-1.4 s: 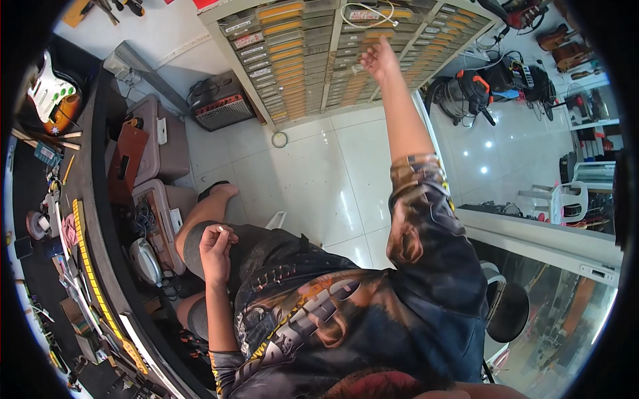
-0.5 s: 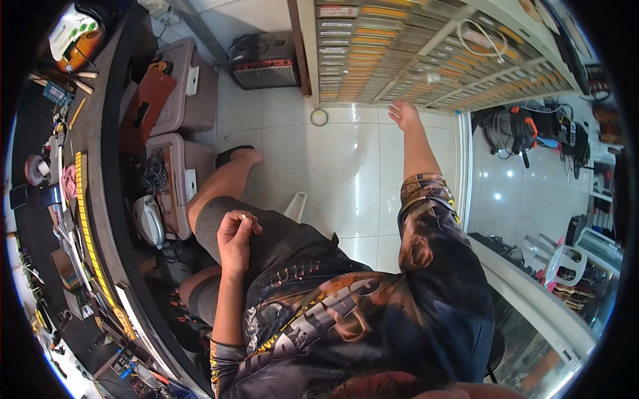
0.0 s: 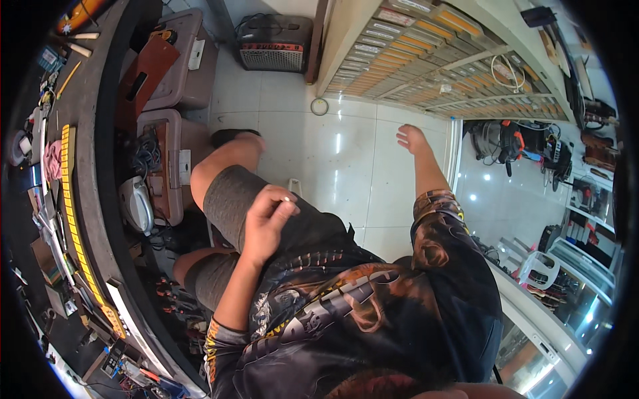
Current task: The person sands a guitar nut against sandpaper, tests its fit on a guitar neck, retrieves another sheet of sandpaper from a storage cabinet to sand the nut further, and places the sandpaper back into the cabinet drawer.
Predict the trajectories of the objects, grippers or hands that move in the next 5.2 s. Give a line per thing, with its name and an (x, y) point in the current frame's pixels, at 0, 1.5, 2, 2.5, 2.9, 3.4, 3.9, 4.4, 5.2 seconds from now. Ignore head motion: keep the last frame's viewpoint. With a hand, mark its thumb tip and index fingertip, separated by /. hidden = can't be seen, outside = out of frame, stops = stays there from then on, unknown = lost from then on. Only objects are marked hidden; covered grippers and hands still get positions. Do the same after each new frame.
small white guitar nut: (287, 199) (364, 233) (368, 228) (370, 225) (370, 215) (233, 260) (136, 355) (123, 312) (128, 311)
gray sandpaper sheet: hidden (399, 109) (393, 112) (396, 112) (405, 132) (220, 234) (132, 319) (128, 313) (125, 314)
left hand: (291, 202)/(291, 199) (359, 233)/(369, 220) (360, 228)/(371, 218) (362, 226)/(373, 216) (364, 215)/(372, 207) (235, 267)/(233, 257) (136, 358)/(131, 356) (127, 311)/(122, 316) (137, 310)/(120, 317)
right hand: (398, 122)/(400, 119) (387, 130)/(385, 123) (391, 121)/(393, 116) (394, 123)/(398, 111) (412, 137)/(416, 126) (220, 212)/(189, 209) (122, 299)/(108, 300) (132, 293)/(127, 300) (143, 298)/(133, 307)

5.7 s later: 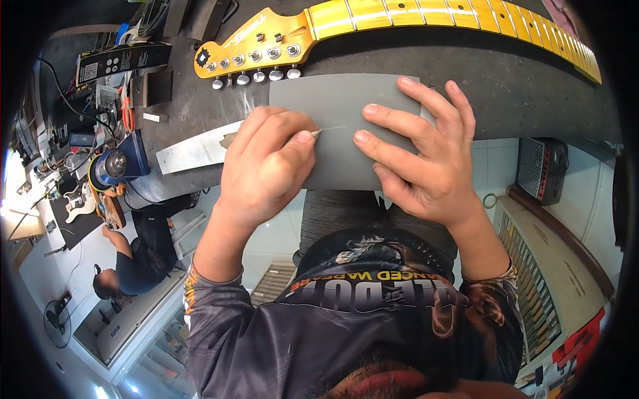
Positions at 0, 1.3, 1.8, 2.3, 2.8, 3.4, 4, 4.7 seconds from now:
small white guitar nut: (315, 133) (353, 130) (355, 129) (359, 130) (356, 131) (279, 188) (323, 325) (327, 361)
gray sandpaper sheet: (341, 131) (344, 130) (345, 129) (345, 128) (344, 127) (343, 125) (345, 109) (345, 109)
left hand: (316, 137)/(312, 133) (339, 133)/(336, 132) (341, 131)/(336, 132) (345, 131)/(338, 135) (343, 131)/(342, 133) (288, 193)/(249, 182) (310, 320)/(315, 301) (316, 359)/(322, 337)
right hand: (385, 161)/(363, 142) (391, 160)/(369, 150) (388, 158)/(372, 148) (386, 157)/(370, 147) (387, 157)/(369, 147) (386, 159)/(360, 143) (320, 330)/(325, 336) (320, 368)/(328, 374)

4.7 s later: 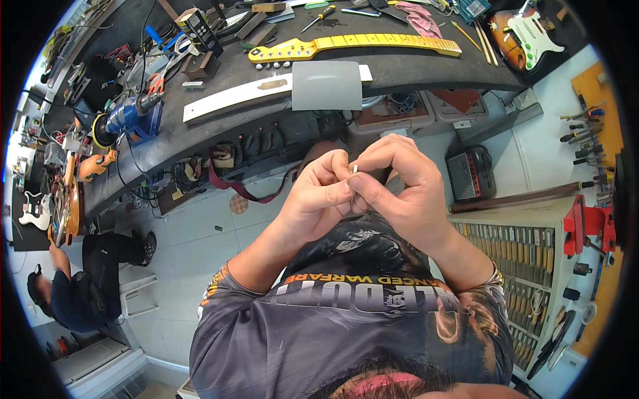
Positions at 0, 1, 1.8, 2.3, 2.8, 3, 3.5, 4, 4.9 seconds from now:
small white guitar nut: (354, 170) (332, 79) (326, 84) (329, 84) (330, 83) (305, 82) (333, 91) (351, 122) (328, 116)
left hand: (343, 180)/(339, 173) (330, 84)/(318, 73) (319, 91)/(327, 72) (321, 91)/(325, 74) (323, 89)/(326, 76) (303, 87)/(304, 76) (327, 91)/(319, 88) (341, 121)/(338, 126) (326, 120)/(328, 110)
right hand: (351, 178)/(362, 172) (347, 88)/(348, 77) (350, 101)/(346, 91) (350, 99)/(345, 90) (349, 98)/(344, 90) (349, 97)/(345, 90) (338, 99)/(337, 86) (347, 125)/(355, 117) (372, 147)/(369, 136)

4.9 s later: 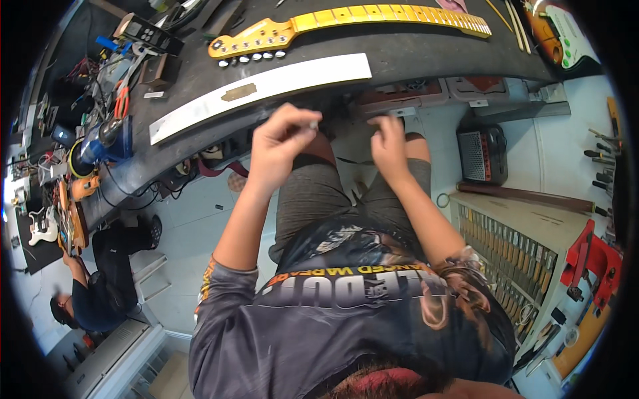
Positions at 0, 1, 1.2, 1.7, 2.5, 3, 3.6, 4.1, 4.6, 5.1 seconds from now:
small white guitar nut: (313, 125) (295, 150) (302, 145) (371, 161) (260, 133) (321, 73) (325, 76) (301, 81) (294, 82) (290, 78)
gray sandpaper sheet: (351, 138) (337, 148) (336, 147) (378, 144) (389, 14) (312, 66) (312, 70) stops
left hand: (311, 130)/(313, 116) (297, 151)/(295, 143) (304, 146)/(302, 137) (371, 162)/(369, 152) (263, 133)/(241, 120) (315, 78)/(311, 64) (320, 87)/(324, 63) (300, 93)/(308, 65) (294, 92)/(301, 66) (288, 86)/(296, 65)
right hand: (373, 139)/(369, 126) (349, 141)/(352, 138) (349, 145)/(349, 143) (387, 132)/(389, 128) (412, 70)/(414, 66) (349, 106)/(342, 93) (347, 98)/(341, 83) stops

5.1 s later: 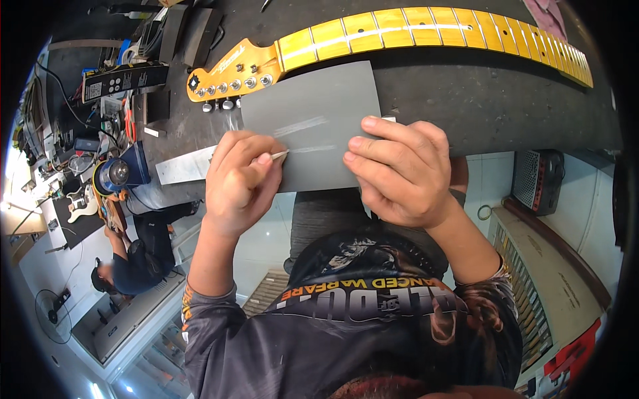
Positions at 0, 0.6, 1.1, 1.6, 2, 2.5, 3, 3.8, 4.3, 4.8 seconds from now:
small white guitar nut: (279, 155) (315, 152) (318, 151) (262, 159) (322, 130) (323, 136) (323, 142) (277, 203) (302, 250) (314, 256)
gray sandpaper sheet: (315, 127) (314, 123) (314, 124) (313, 128) (317, 123) (318, 121) (317, 121) (287, 170) stops
left hand: (284, 150)/(276, 152) (307, 149)/(299, 152) (311, 150)/(299, 154) (268, 159)/(240, 159) (316, 133)/(299, 137) (317, 140)/(299, 143) (313, 141)/(304, 148) (263, 203)/(272, 192) (285, 247)/(292, 234) (301, 249)/(307, 242)
right hand: (364, 172)/(352, 156) (363, 170)/(352, 156) (364, 167)/(352, 155) (366, 160)/(353, 152) (367, 153)/(356, 148) (365, 156)/(355, 149) (365, 154)/(353, 150) (330, 204)/(317, 192) (308, 249)/(313, 256) (317, 257)/(322, 269)

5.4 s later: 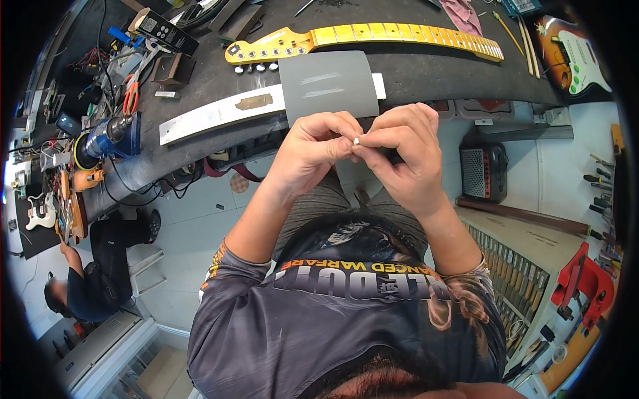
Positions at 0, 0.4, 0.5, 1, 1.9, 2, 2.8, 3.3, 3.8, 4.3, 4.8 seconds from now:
small white guitar nut: (355, 142) (358, 144) (358, 141) (334, 90) (329, 89) (317, 91) (330, 88) (345, 86) (324, 91) (333, 88) (348, 90)
left hand: (347, 139)/(354, 135) (350, 142)/(356, 139) (350, 141)/(355, 137) (322, 93)/(332, 86) (314, 89)/(322, 84) (308, 90)/(316, 84) (321, 90)/(327, 83) (325, 90)/(333, 83) (314, 93)/(319, 86) (323, 90)/(329, 82) (330, 92)/(338, 85)
right hand: (355, 149)/(365, 138) (357, 151)/(367, 140) (357, 149)/(368, 139) (365, 102)/(364, 92) (362, 108)/(357, 97) (361, 108)/(357, 97) (345, 96)/(351, 53) stops

